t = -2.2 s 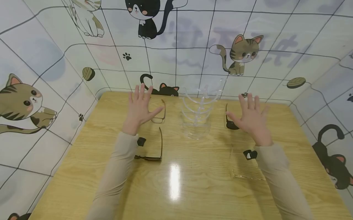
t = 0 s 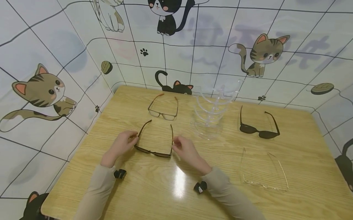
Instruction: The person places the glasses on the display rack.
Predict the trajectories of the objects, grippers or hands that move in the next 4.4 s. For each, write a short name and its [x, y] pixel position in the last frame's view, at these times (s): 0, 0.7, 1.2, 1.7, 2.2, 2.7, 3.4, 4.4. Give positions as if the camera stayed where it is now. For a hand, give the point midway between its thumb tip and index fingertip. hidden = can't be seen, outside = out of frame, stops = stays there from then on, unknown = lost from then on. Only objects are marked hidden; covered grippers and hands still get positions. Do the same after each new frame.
brown sunglasses: [153, 153] [153, 153] [157, 150] [164, 148] [173, 148] [184, 148] [197, 147] [208, 139]
left hand: [140, 136] [140, 138] [142, 135] [148, 133] [158, 132] [167, 133] [180, 131] [191, 125]
right hand: [174, 143] [173, 145] [178, 143] [187, 141] [197, 142] [207, 142] [219, 142] [230, 134]

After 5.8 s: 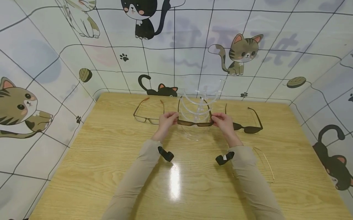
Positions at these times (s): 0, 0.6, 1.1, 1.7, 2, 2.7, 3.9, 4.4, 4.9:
left hand: [180, 113] [181, 114] [180, 115] [171, 115] [166, 117] [150, 123] [131, 117] [132, 112] [134, 110]
right hand: [214, 116] [215, 116] [215, 116] [218, 119] [215, 122] [196, 129] [165, 124] [164, 118] [165, 115]

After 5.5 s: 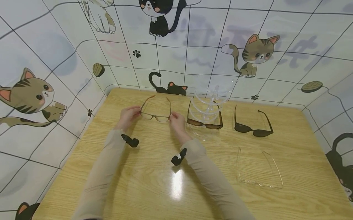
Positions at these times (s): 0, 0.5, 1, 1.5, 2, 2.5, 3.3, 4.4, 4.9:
gray-framed glasses with orange temples: [155, 116] [152, 119] [150, 123] [154, 131] [164, 139] [177, 144] [191, 150] [204, 134] [205, 125]
left hand: [142, 108] [137, 111] [134, 116] [136, 123] [145, 130] [158, 134] [174, 135] [185, 123] [186, 115]
right hand: [173, 114] [170, 114] [169, 117] [175, 124] [186, 133] [199, 138] [215, 142] [228, 126] [229, 116]

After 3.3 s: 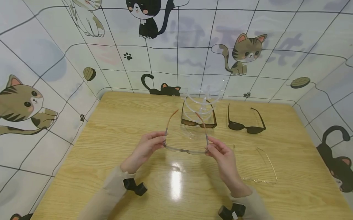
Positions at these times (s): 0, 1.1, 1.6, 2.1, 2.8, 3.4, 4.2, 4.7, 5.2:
gray-framed glasses with orange temples: [185, 150] [197, 134] [198, 125] [200, 117] stops
left hand: [168, 136] [179, 123] [180, 116] [182, 109] [185, 107] [185, 107] [185, 107] [182, 110] [184, 120]
right hand: [209, 141] [221, 124] [222, 115] [221, 108] [221, 108] [220, 109] [220, 108] [222, 111] [227, 122]

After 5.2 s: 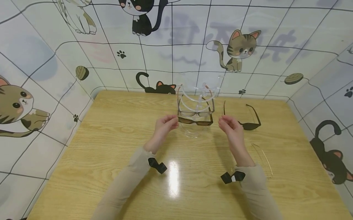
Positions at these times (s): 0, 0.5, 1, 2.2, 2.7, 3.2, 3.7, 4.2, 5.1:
thin gold-framed glasses: [266, 169] [266, 169] [266, 169] [266, 169] [266, 169] [261, 175] [264, 172] [263, 167] [258, 156]
left hand: [180, 118] [190, 127] [202, 137] [232, 164] [235, 165] [236, 165] [234, 161] [232, 154] [223, 139]
right hand: [223, 119] [230, 126] [239, 135] [271, 159] [276, 164] [274, 167] [271, 166] [272, 161] [266, 144]

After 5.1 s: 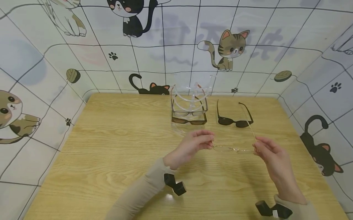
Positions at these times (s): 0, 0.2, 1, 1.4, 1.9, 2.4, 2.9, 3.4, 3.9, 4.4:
thin gold-framed glasses: [234, 149] [230, 145] [213, 133] [205, 125] [198, 113] [194, 101] [193, 98] [192, 99] stops
left hand: [216, 138] [212, 134] [193, 123] [186, 117] [181, 107] [178, 97] [176, 94] [176, 95] [176, 96] [174, 106]
right hand: [257, 140] [255, 135] [237, 121] [229, 113] [222, 102] [217, 93] [213, 92] [212, 94] [213, 95] [218, 101]

